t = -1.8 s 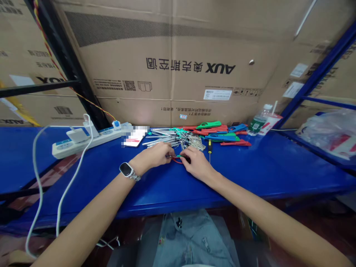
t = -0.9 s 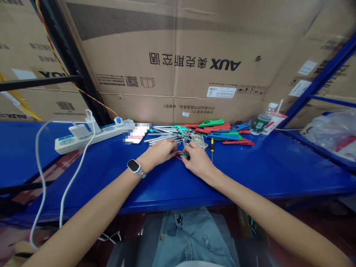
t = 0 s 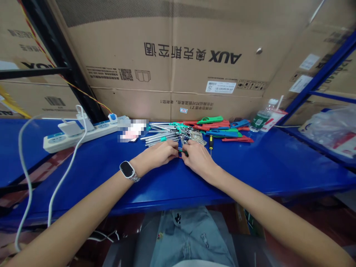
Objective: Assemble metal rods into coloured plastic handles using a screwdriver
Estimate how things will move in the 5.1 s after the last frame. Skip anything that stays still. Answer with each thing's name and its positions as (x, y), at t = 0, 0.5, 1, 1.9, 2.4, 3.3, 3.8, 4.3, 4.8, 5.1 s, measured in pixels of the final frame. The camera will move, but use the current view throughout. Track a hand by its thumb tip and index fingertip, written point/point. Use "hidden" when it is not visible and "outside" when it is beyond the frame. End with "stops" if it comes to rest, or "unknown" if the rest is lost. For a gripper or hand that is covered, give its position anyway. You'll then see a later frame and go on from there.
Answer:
left hand: (176, 155)/(177, 160) (175, 155)/(177, 160) (175, 155)/(177, 159) (176, 155)/(178, 156) (176, 150)/(180, 152) (171, 151)/(177, 150) (170, 151)/(174, 153) (170, 153)/(175, 150) (171, 153)/(177, 151) (175, 147)/(181, 146)
right hand: (184, 152)/(183, 155) (184, 152)/(183, 153) (184, 151)/(180, 151) (184, 156)/(181, 154) (184, 153)/(181, 151) (184, 153)/(183, 151) (186, 154)/(182, 152) (187, 154)/(182, 150) (187, 154)/(183, 149) (191, 146)/(188, 146)

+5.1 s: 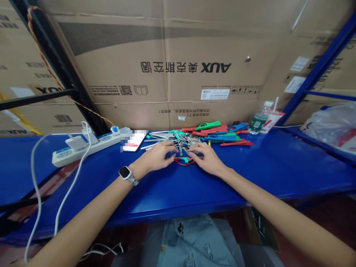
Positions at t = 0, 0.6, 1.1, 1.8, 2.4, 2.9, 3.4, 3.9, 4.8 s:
metal rod with teal fitting: (169, 159) (168, 159) (168, 159) hidden hidden (144, 166) (147, 161) (149, 158) (142, 158)
red plastic handle cover: hidden (198, 133) (198, 129) (192, 153) (190, 159) (191, 159) (191, 158) (192, 158) (188, 158)
left hand: (174, 155)/(179, 154) (189, 133)/(190, 135) (186, 138)/(191, 127) (180, 157)/(183, 151) (183, 166)/(182, 155) (188, 166)/(183, 160) (189, 164)/(186, 159) (187, 164)/(186, 157) (184, 162)/(184, 158)
right hand: (189, 153)/(186, 153) (201, 135)/(198, 132) (199, 133)/(196, 131) (192, 158)/(191, 152) (191, 165)/(190, 157) (192, 163)/(190, 158) (192, 163)/(189, 157) (193, 164)/(192, 161) (194, 163)/(193, 158)

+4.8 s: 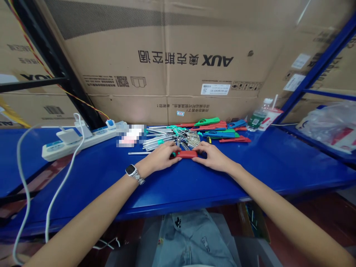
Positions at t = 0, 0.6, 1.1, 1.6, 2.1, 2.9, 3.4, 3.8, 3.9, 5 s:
metal rod with teal fitting: (140, 154) (138, 153) (138, 153) (137, 154) (136, 154) (132, 155) (126, 155) (126, 154) (126, 154) (124, 158)
left hand: (182, 158)/(183, 153) (184, 158)/(180, 154) (184, 157)/(181, 154) (185, 156)/(180, 154) (186, 158)/(180, 154) (178, 160)/(177, 153) (173, 161)/(171, 151) (172, 161)/(170, 154) stops

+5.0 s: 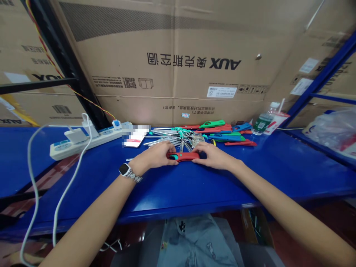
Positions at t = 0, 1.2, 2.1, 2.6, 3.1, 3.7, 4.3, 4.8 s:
red plastic handle body: (187, 158) (181, 158) (187, 147) (178, 150) (179, 148) (180, 148) (174, 152) (184, 145)
metal rod with teal fitting: (130, 159) (137, 156) (149, 134) (156, 121) (160, 119) (167, 114) (184, 106) (208, 126)
red plastic handle cover: (187, 156) (182, 156) (187, 147) (179, 150) (180, 148) (181, 148) (174, 152) (184, 144)
left hand: (178, 163)/(174, 156) (180, 164)/(177, 158) (183, 134)/(181, 147) (175, 128)/(175, 139) (177, 126)/(181, 136) (180, 128)/(185, 137) (187, 130)/(184, 140) (188, 147)/(183, 150)
right hand: (193, 161)/(192, 156) (184, 164)/(183, 157) (188, 152)/(188, 148) (175, 158)/(175, 147) (177, 157)/(176, 152) (176, 155)/(176, 148) (172, 157)/(175, 158) (189, 136)/(190, 139)

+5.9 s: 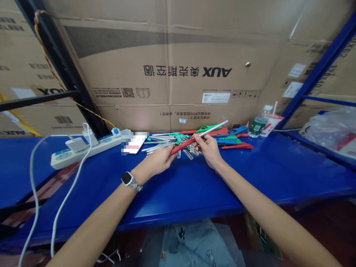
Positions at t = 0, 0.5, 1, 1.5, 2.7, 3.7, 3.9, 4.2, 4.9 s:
red plastic handle body: (181, 147) (180, 147) (183, 150) (172, 165) (182, 150) (168, 148) (164, 147) (149, 145) (153, 147)
metal rod with teal fitting: (214, 128) (215, 127) (213, 122) (203, 126) (208, 131) (192, 129) (188, 128) (172, 132) (176, 134)
red plastic handle cover: (181, 145) (180, 146) (183, 149) (172, 165) (182, 150) (168, 148) (164, 147) (149, 145) (153, 147)
left hand: (179, 154)/(176, 157) (181, 153)/(176, 157) (189, 154)/(183, 167) (193, 152)/(188, 160) (189, 150)/(187, 155) (178, 146)/(177, 151) (176, 144)/(176, 149) (162, 143)/(159, 151) (163, 145)/(161, 153)
right hand: (193, 135)/(194, 138) (195, 136)/(192, 138) (195, 134)/(196, 141) (184, 142)/(189, 147) (192, 137)/(193, 143) (174, 137)/(179, 143) (170, 137)/(175, 141) (176, 150)/(174, 150) (169, 149)/(168, 149)

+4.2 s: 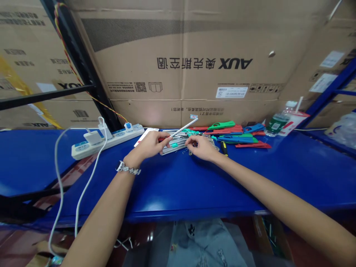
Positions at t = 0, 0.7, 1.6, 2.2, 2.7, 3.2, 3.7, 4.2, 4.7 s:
red plastic handle body: (162, 139) (166, 142) (172, 145) (177, 148) (178, 149) (185, 148) (187, 149) (189, 150) (189, 145)
metal rod with teal fitting: (185, 128) (189, 130) (196, 134) (198, 139) (199, 140) (213, 134) (214, 136) (219, 135) (227, 123)
red plastic handle cover: (162, 139) (166, 142) (172, 145) (177, 148) (178, 149) (185, 148) (187, 149) (189, 150) (189, 145)
small teal plastic collar: hidden hidden (211, 128) (212, 133) (213, 135) (198, 144) (196, 145) (194, 146) (206, 134)
left hand: (174, 139)/(171, 146) (175, 140)/(173, 148) (183, 143)/(178, 152) (186, 147)/(180, 154) (187, 147)/(183, 154) (197, 147)/(193, 153) (192, 151)/(193, 138) (195, 154)/(196, 141) (190, 150)/(186, 152)
right hand: (187, 145)/(186, 146) (180, 145)/(179, 145) (206, 132)/(205, 129) (211, 131)/(213, 134) (213, 132)/(215, 134) (196, 139)/(196, 140) (191, 147)/(194, 146) (194, 146)/(193, 144) (209, 129)/(208, 133)

